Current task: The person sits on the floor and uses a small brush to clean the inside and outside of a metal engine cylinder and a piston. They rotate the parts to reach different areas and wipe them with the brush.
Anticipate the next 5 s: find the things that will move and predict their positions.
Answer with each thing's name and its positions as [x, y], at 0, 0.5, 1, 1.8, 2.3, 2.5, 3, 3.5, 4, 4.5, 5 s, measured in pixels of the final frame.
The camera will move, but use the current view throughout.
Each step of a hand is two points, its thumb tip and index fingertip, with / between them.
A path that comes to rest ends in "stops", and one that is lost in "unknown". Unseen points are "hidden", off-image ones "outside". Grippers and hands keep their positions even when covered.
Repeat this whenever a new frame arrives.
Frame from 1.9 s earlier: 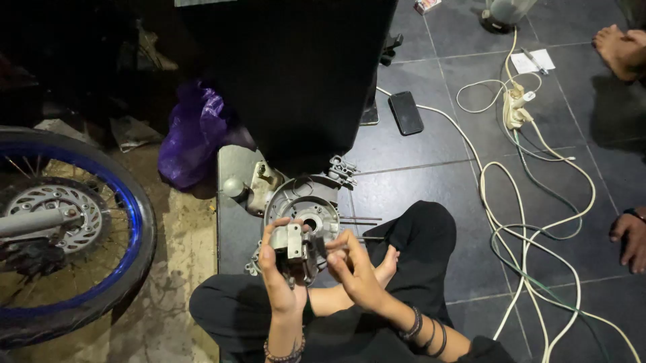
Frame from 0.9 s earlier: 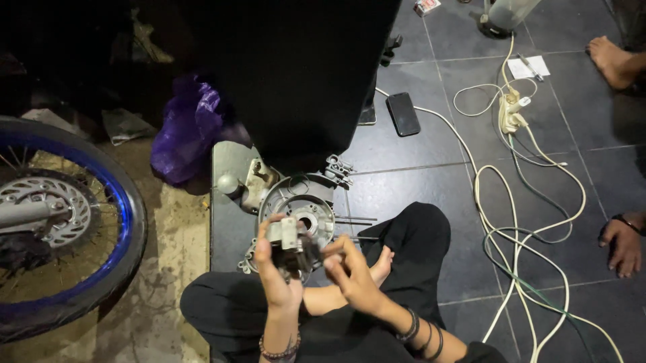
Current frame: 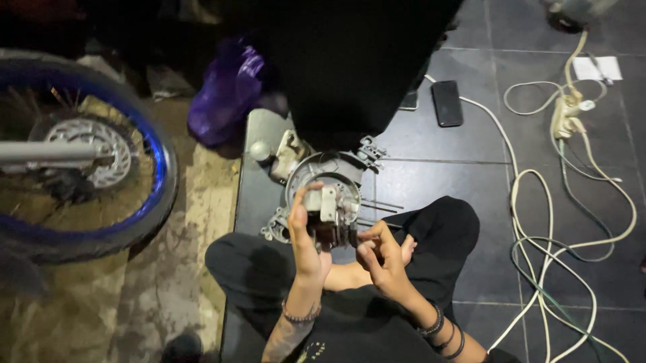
grey metal engine housing part: [325, 215] [315, 214] [323, 217] [329, 224] [324, 222] [327, 225] [335, 226] [331, 216] [321, 210] [326, 214] [324, 208]
small black brush: [355, 237] [353, 230] [355, 229] [370, 228] [364, 235] [370, 226] [385, 228] [372, 226] [357, 226] [361, 234] [367, 217]
left hand: [302, 207]/[319, 183] [287, 204]/[311, 184] [294, 208]/[321, 188] [305, 225]/[331, 196] [301, 222]/[323, 191] [316, 233]/[334, 198] [344, 239]/[339, 199] [351, 226]/[335, 186] [339, 217]/[309, 189] [344, 223]/[310, 201] [319, 210]/[300, 188]
right hand: [360, 250]/[361, 238] [352, 240]/[352, 228] [353, 234]/[355, 222] [371, 232]/[371, 223] [366, 241]/[364, 227] [364, 231]/[365, 218] [373, 238]/[378, 222] [368, 233]/[374, 221] [360, 235]/[363, 227] [355, 238]/[360, 241] [369, 225]/[369, 228]

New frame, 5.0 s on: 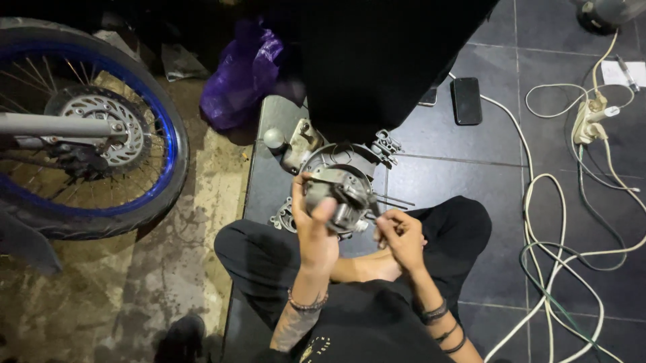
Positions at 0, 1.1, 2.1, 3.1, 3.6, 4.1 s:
grey metal engine housing part: [338, 201] [321, 196] [324, 210] [325, 217] [315, 211] [315, 213]
small black brush: [378, 212] [373, 216] [359, 225] [373, 219] [358, 248] [365, 224]
left hand: [333, 202]/[314, 179] [311, 197]/[308, 172] [301, 182]/[324, 171] [292, 190]/[312, 179] [280, 186]/[296, 175] [279, 196]/[293, 183]
right hand: [379, 220]/[378, 223] [381, 222]/[380, 223] [361, 228]/[364, 230] [379, 221]/[378, 224] [360, 249]/[363, 248] [367, 227]/[370, 230]

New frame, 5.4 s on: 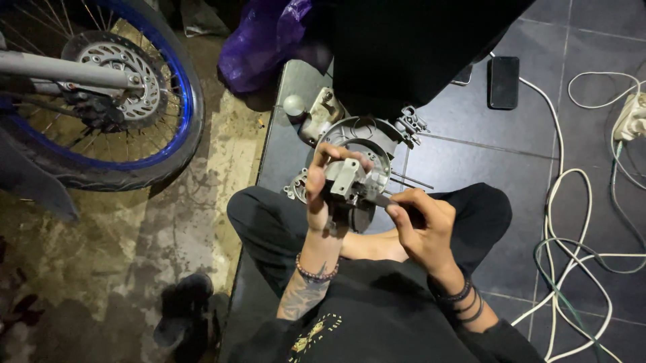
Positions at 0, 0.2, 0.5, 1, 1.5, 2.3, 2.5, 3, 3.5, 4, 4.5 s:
grey metal engine housing part: [349, 190] [335, 184] [351, 187] [348, 188] [354, 192] [353, 194] [360, 200] [358, 199] [369, 216] [385, 229] [378, 223]
small black brush: [383, 200] [357, 232] [384, 199] [378, 215] [387, 198] [378, 210] [417, 181] [395, 203] [426, 211] [443, 214] [442, 250]
left hand: [311, 170]/[335, 156] [300, 157]/[324, 150] [320, 161]/[339, 156] [320, 165]/[337, 159] [327, 167]/[344, 161] [328, 174]/[342, 166] [347, 187]/[353, 172] [343, 184]/[347, 175] [356, 207]/[364, 191] [410, 245]/[383, 213] [394, 236]/[371, 210]
right hand: [390, 205]/[388, 208] [368, 235]/[371, 233] [385, 205]/[386, 203] [382, 217]/[382, 218] [394, 201]/[391, 201] [383, 213]/[383, 212] [424, 186]/[416, 189] [397, 206]/[398, 203] [420, 205]/[430, 195] [437, 193]/[453, 193] [436, 217]/[453, 221]

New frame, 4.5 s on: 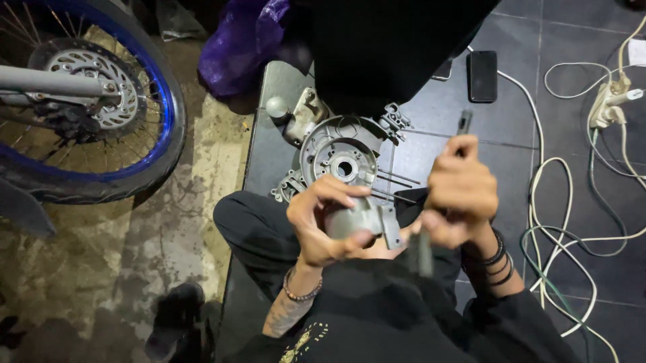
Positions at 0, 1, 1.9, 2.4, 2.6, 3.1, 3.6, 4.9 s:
grey metal engine housing part: [361, 223] [372, 188] [361, 178] [346, 179] [337, 167] [334, 179] [337, 185] [329, 184]
small black brush: [426, 247] [429, 199] [388, 209] [388, 223] [408, 199] [375, 202] [411, 190] [387, 201]
left hand: [377, 235]/[354, 210] [365, 191]/[371, 152] [377, 194]/[378, 150] [349, 178]/[355, 143] [349, 181]/[327, 137] [340, 194]/[299, 164] [354, 201]/[303, 178] [324, 186]/[306, 160]
right hand: [418, 214]/[436, 218] [364, 231]/[388, 187] [402, 217]/[403, 213] [406, 224]/[406, 224] [422, 206]/[417, 198] [379, 215]/[385, 208] [420, 201]/[422, 194] [392, 213]/[396, 206]

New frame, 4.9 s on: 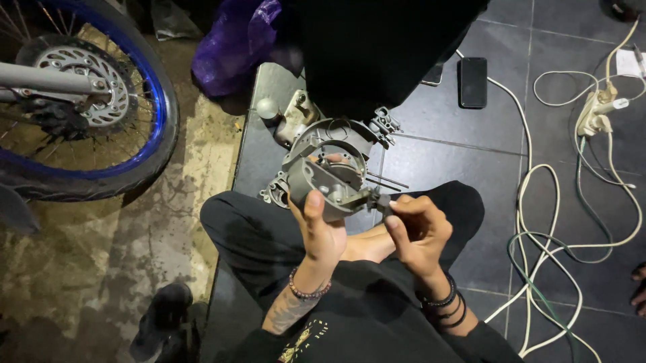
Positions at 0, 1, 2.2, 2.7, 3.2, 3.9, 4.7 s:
grey metal engine housing part: [326, 186] [298, 177] [302, 154] [334, 158] [333, 162] [320, 146] [316, 143]
small black brush: [384, 204] [360, 191] [463, 131] [425, 197] [419, 199] [417, 194] [415, 195]
left hand: [321, 188]/[304, 161] [288, 176]/[281, 151] [312, 161]/[298, 132] [348, 165]/[328, 148] [344, 171]/[328, 156] [332, 152]/[316, 143] [324, 150]/[310, 142]
right hand: [388, 215]/[392, 209] [370, 202]/[373, 198] [464, 144]/[475, 133] [430, 193]/[426, 193] [423, 201]/[414, 197] stops

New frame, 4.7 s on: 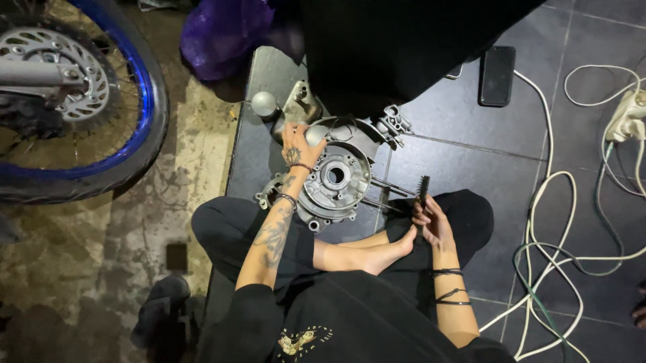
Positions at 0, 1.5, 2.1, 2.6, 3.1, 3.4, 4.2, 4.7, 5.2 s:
small black brush: [422, 194] [423, 190] [423, 186] [419, 180] [420, 227] [418, 253] [413, 269] [405, 272] [422, 279]
metal piston: [264, 105] [262, 98] [261, 97] [310, 141] [376, 252] [387, 325] [401, 357] [392, 361] outside
left hand: [324, 141]/[309, 131] [284, 113]/[268, 94] [270, 113]/[263, 86] [304, 144]/[295, 132] [361, 233]/[347, 188] [368, 269]/[357, 203] [355, 274]/[353, 201] [354, 279]/[351, 202] [353, 298]/[357, 213]
right hand: [427, 199]/[419, 192] [425, 197]/[419, 191] [427, 195]/[420, 191] [426, 186]/[422, 182] [412, 240]/[420, 211] [408, 266]/[418, 235] [407, 291]/[418, 247] [383, 298]/[407, 253] [413, 292]/[422, 256]

